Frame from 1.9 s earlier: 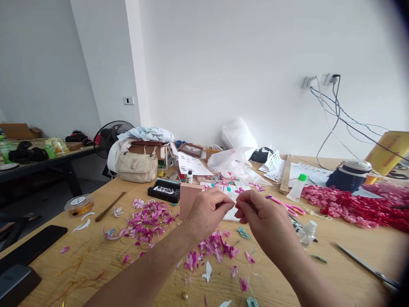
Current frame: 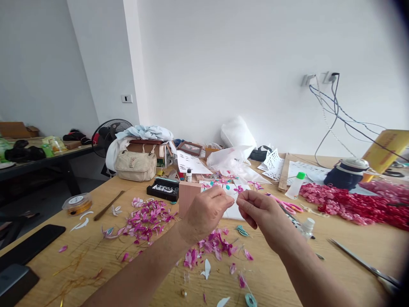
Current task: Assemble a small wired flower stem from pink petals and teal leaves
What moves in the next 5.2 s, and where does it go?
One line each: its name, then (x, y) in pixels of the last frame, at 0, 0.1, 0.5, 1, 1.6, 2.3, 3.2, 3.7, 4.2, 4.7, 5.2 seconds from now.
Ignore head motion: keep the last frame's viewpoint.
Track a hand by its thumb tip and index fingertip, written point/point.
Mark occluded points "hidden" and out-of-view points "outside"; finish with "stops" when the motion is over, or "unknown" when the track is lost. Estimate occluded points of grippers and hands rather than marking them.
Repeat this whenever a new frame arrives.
left hand: (232, 202)/(237, 206) (234, 202)/(238, 205) (230, 195)/(228, 200) (234, 202)/(231, 205) (230, 198)/(231, 203) (231, 200)/(230, 203) (230, 196)/(229, 201) (231, 196)/(227, 201) (231, 198)/(228, 202) (234, 198)/(230, 204) (230, 197)/(231, 204)
right hand: (235, 200)/(241, 209) (235, 199)/(241, 208) (246, 202)/(237, 198) (247, 203)/(234, 206) (238, 197)/(238, 203) (240, 202)/(234, 207) (235, 196)/(236, 205) (243, 199)/(233, 201) (245, 202)/(231, 204) (241, 197)/(239, 204) (244, 193)/(244, 199)

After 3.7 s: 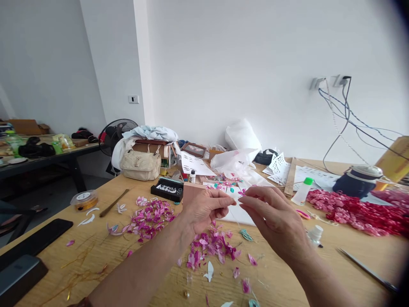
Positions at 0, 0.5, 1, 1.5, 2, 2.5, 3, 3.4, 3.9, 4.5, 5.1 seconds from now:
left hand: (237, 199)/(233, 204) (237, 201)/(233, 205) (240, 201)/(236, 207) (236, 200)/(236, 207) (240, 204)/(235, 208) (234, 201)/(236, 207) (239, 204)/(235, 208) (236, 202)/(240, 209) (237, 203)/(234, 207) (234, 198)/(230, 204) (238, 204)/(240, 211)
right hand: (249, 202)/(239, 204) (251, 205)/(236, 206) (247, 200)/(245, 207) (250, 197)/(250, 202) (250, 204)/(239, 207) (245, 198)/(246, 207) (247, 203)/(240, 206) (243, 199)/(246, 211) (246, 203)/(237, 204) (245, 205)/(242, 194) (244, 200)/(248, 210)

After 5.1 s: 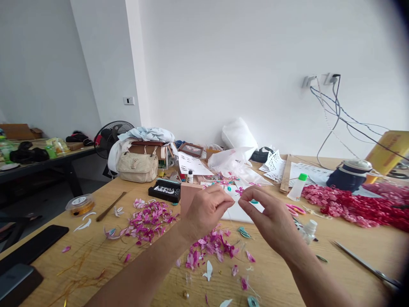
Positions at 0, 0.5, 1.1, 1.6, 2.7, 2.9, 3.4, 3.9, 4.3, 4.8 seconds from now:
left hand: (234, 202)/(236, 209) (231, 199)/(229, 204) (231, 199)/(231, 205) (234, 203)/(231, 207) (238, 200)/(233, 206) (236, 199)/(233, 204) (235, 199)/(234, 205) (236, 200)/(235, 208) (237, 200)/(238, 204) (234, 200)/(236, 203)
right hand: (240, 199)/(244, 208) (241, 202)/(234, 197) (243, 197)/(243, 201) (242, 202)/(239, 208) stops

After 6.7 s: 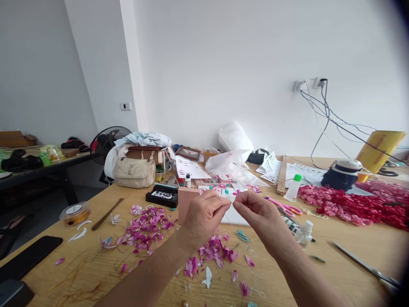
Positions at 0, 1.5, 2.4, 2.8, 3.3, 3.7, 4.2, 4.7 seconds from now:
left hand: (229, 205)/(235, 208) (229, 202)/(230, 208) (230, 204)/(226, 210) (230, 202)/(228, 211) (226, 208)/(231, 215) (230, 205)/(227, 212) (227, 208)/(234, 215) (229, 204)/(226, 211)
right hand: (233, 202)/(237, 209) (235, 206)/(229, 205) (235, 209)/(228, 210) (233, 204)/(232, 208) (230, 203)/(237, 217) (236, 208)/(231, 204) (232, 204)/(237, 214) (235, 205)/(229, 204)

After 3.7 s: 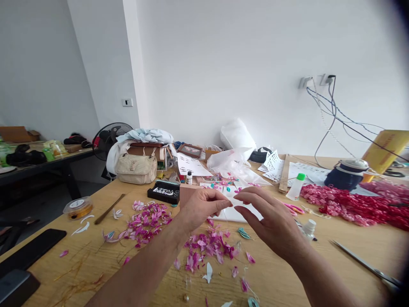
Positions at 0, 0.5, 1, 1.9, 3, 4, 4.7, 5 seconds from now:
thread-wrapped wire leaf: (233, 203) (235, 204) (232, 202) (230, 200) (230, 203) (232, 204) (230, 211) (228, 211)
left hand: (233, 202)/(230, 209) (229, 205)/(236, 213) (232, 201)/(228, 209) (229, 198)/(227, 205) (229, 203)/(228, 208) (233, 202)/(231, 210) (231, 210)/(233, 205) (231, 214)/(241, 198)
right hand: (239, 206)/(234, 202) (234, 201)/(240, 212) (238, 202)/(231, 201) (238, 202)/(231, 198) (235, 202)/(231, 207) (238, 207)/(232, 205) (234, 215)/(236, 212) (232, 209)/(230, 209)

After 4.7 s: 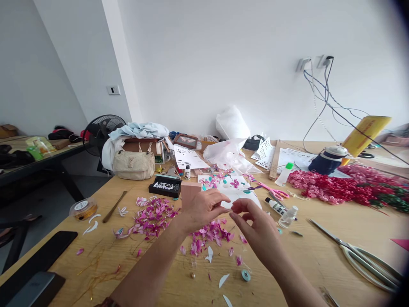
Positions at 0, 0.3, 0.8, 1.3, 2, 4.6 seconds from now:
thread-wrapped wire leaf: (229, 210) (227, 209) (227, 203) (229, 203) (220, 194) (211, 194)
red-handled scissors: (331, 298) (331, 298) (331, 298) (331, 298) (331, 298) (246, 256)
left hand: (230, 210)/(232, 204) (230, 213)/(239, 198) (226, 205)/(235, 188) (234, 200)/(230, 208) (220, 186)/(220, 195) (214, 191)/(210, 197)
right hand: (233, 213)/(234, 210) (231, 209)/(229, 207) (233, 206)/(231, 211) (229, 204)/(228, 214) (226, 213)/(225, 221) (242, 247)/(236, 266)

